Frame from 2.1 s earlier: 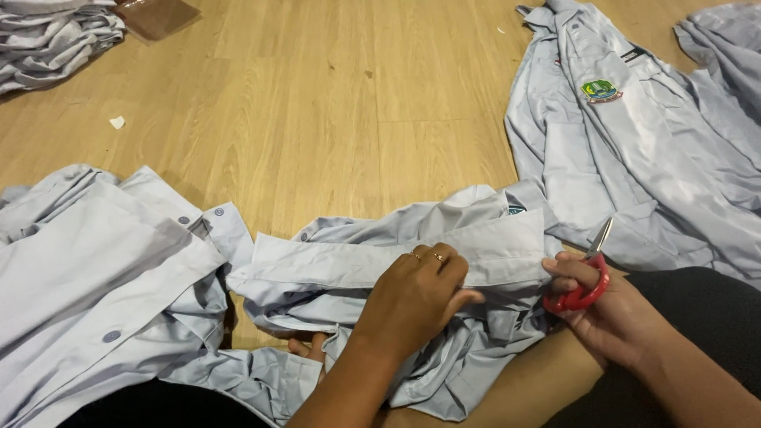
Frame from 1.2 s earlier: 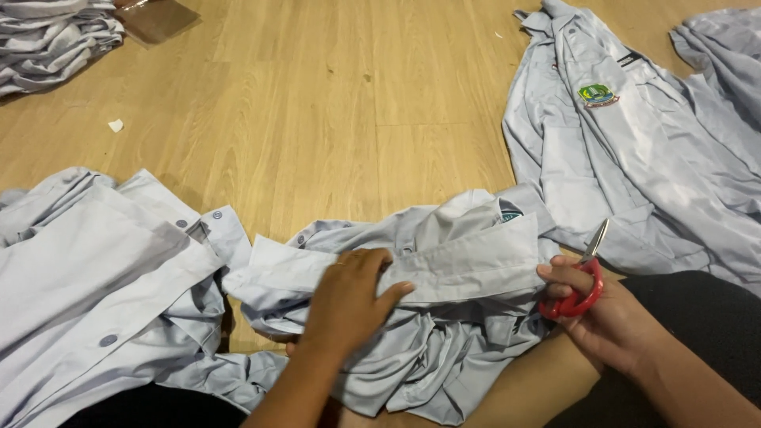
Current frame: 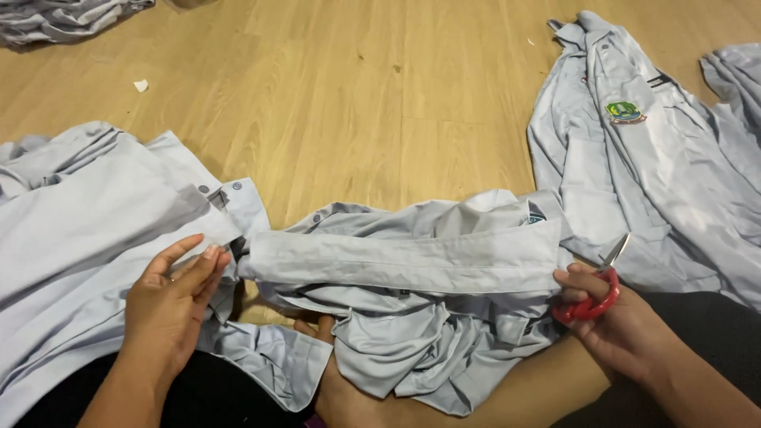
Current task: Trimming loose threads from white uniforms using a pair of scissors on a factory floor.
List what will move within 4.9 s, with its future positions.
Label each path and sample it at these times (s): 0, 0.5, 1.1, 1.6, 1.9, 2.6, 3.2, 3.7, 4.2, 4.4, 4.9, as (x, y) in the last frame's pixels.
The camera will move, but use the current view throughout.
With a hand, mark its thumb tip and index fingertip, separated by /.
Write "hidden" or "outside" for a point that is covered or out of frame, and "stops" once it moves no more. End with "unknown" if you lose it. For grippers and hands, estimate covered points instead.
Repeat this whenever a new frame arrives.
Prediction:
red-handled scissors: (602, 276) (603, 277) (604, 276) (442, 340) (369, 331) (342, 294) (338, 300) (341, 301) (341, 299) (354, 290) (378, 305)
white uniform shirt with striped shield patch: (422, 291) (421, 293) (422, 292) (423, 287) (425, 280) (423, 275) (423, 276) (422, 277) stops
left hand: (214, 252)/(203, 238) (259, 286)/(256, 261) (257, 267)/(249, 249) (265, 284)/(268, 256) (274, 284)/(267, 254) (278, 282)/(268, 256) (278, 282)/(262, 261) (279, 280)/(265, 261) (284, 281)/(274, 259) (292, 287)/(290, 253) (259, 262)/(254, 260)
right hand: (561, 277)/(577, 269) (563, 277)/(577, 267) (561, 277)/(576, 269) (439, 359)/(436, 314) (379, 352)/(379, 319) (336, 313)/(354, 277) (324, 327)/(347, 284) (321, 334)/(355, 292) (320, 332)/(348, 282) (324, 312)/(367, 293) (355, 329)/(392, 315)

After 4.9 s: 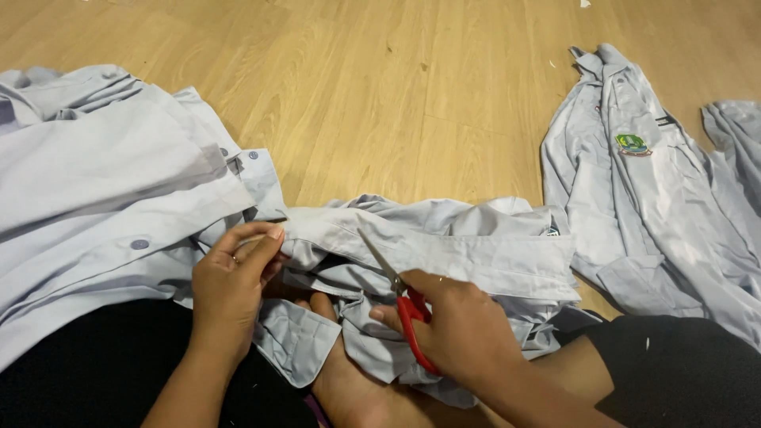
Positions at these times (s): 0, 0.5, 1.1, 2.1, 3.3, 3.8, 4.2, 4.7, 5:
red-handled scissors: (401, 291) (386, 305) (367, 298) (348, 266) (538, 348) (486, 377) stops
white uniform shirt with striped shield patch: (440, 273) (441, 275) (440, 272) (443, 272) (431, 282) (436, 278) (439, 280) (436, 258) (434, 265)
left hand: (282, 234)/(277, 231) (264, 230)/(270, 233) (304, 248)/(279, 222) (312, 256)/(282, 216) (281, 231)/(277, 240) (297, 215)/(267, 267) (330, 244)/(314, 249) (299, 149)/(263, 103) (298, 189)/(290, 155)
right hand: (374, 313)/(409, 305) (364, 330)/(389, 304) (368, 317)/(375, 280) (350, 285)/(366, 264) (525, 372)/(507, 336) (514, 305)/(515, 290) (521, 251)/(551, 239) (585, 162)/(616, 151) (564, 204)/(561, 182)

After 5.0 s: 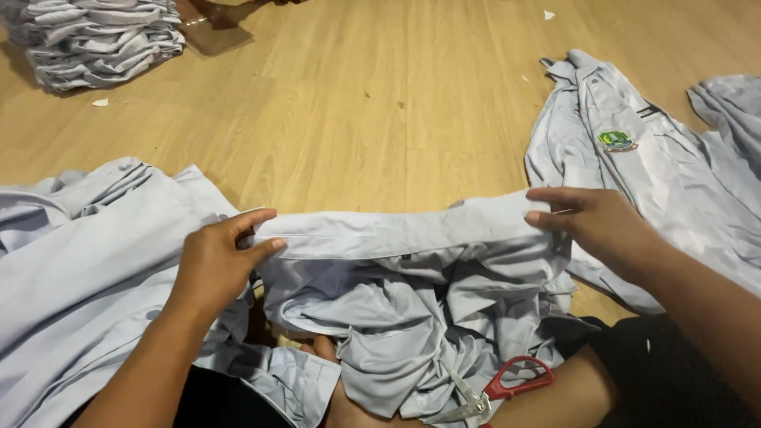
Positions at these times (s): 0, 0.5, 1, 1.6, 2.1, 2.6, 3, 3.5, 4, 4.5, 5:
white uniform shirt with striped shield patch: (416, 295) (403, 262) (418, 289) (427, 291) (429, 281) (418, 294) (419, 292) (425, 292) stops
left hand: (283, 244)/(274, 214) (236, 153)/(203, 160) (363, 285)/(355, 271) (381, 259)/(381, 255) (378, 208)/(366, 209) (411, 294)/(398, 274) (356, 246)/(377, 273) (300, 273)/(340, 250) (352, 309)/(327, 270) (318, 305)/(333, 305) (321, 296)/(318, 289)
right hand: (529, 219)/(527, 197) (525, 137)/(548, 155) (473, 288)/(484, 283) (505, 276)/(504, 248) (519, 288)/(517, 266) (459, 283)/(439, 246) (506, 280)/(478, 230) (558, 266)/(557, 215) (572, 275)/(552, 230) (554, 275)/(543, 250) (551, 271)/(543, 246)

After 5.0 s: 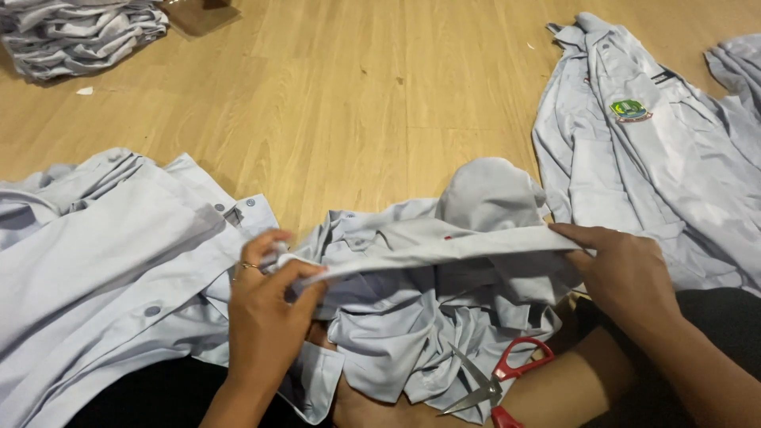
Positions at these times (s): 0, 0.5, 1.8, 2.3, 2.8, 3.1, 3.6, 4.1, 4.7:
white uniform shirt with striped shield patch: (434, 281) (422, 277) (418, 277) (426, 280) stops
left hand: (325, 286)/(321, 279) (248, 236)/(240, 256) (283, 256)/(286, 248) (293, 281)/(285, 297) (308, 279)/(311, 279) (311, 281)/(310, 306) (325, 271)/(322, 286) (328, 287)/(327, 289) (366, 288)/(356, 295)
right hand: (564, 251)/(555, 224) (552, 248)/(561, 235) (533, 235)/(510, 208) (560, 260)/(559, 244) (529, 263)/(541, 305) (509, 284)/(508, 285) (478, 292)/(482, 306) (452, 311)/(466, 317) (441, 312)/(447, 342)

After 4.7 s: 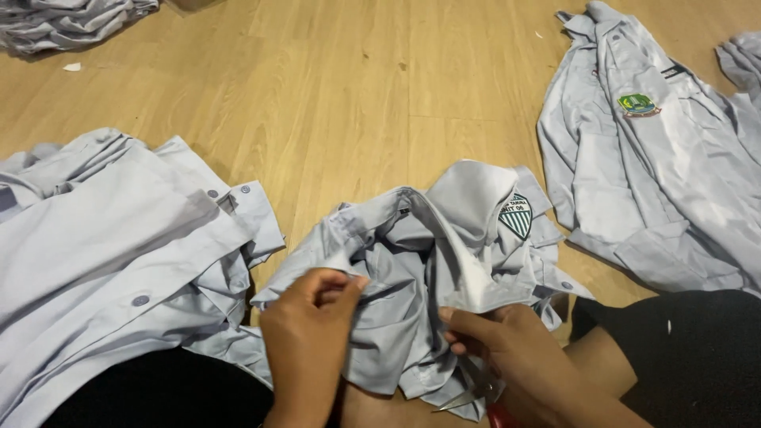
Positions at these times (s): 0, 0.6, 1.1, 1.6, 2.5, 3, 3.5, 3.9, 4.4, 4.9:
left hand: (362, 282)/(351, 289) (398, 297)/(392, 301) (407, 298)/(405, 313) (415, 308)/(409, 318) (415, 301)/(414, 302) (413, 298)/(406, 300) (425, 299)/(414, 310) (409, 269)/(401, 308) (404, 290)/(409, 295) (406, 288)/(413, 288)
right hand: (438, 308)/(444, 339) (428, 328)/(449, 337) (433, 325)/(462, 337) (426, 329)/(463, 361) (436, 326)/(438, 336) (421, 307)/(418, 307) (428, 309)/(438, 314) (409, 297)/(415, 299) (418, 303)/(417, 291) (415, 289)/(417, 297)

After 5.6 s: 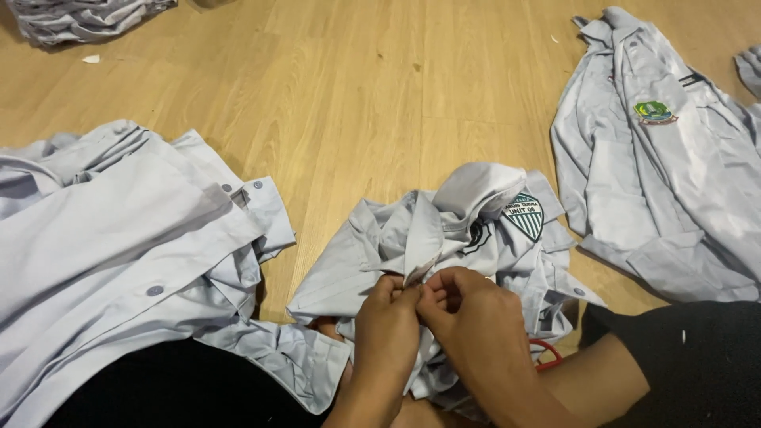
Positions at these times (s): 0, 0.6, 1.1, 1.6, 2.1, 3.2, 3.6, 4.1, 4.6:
left hand: (416, 288)/(423, 293) (422, 286)/(426, 301) (406, 290)/(413, 302) (410, 306)/(416, 307) (418, 291)/(414, 300) (427, 260)/(405, 264) (429, 288)/(391, 236) (369, 275)/(367, 247) (392, 254)/(390, 259)
right hand: (425, 298)/(430, 296) (431, 300)/(436, 295) (426, 297)/(426, 307) (433, 294)/(435, 306) (437, 300)/(428, 302) (476, 290)/(476, 270) (431, 263)/(471, 245) (520, 271)/(526, 260) (497, 245)/(489, 219)

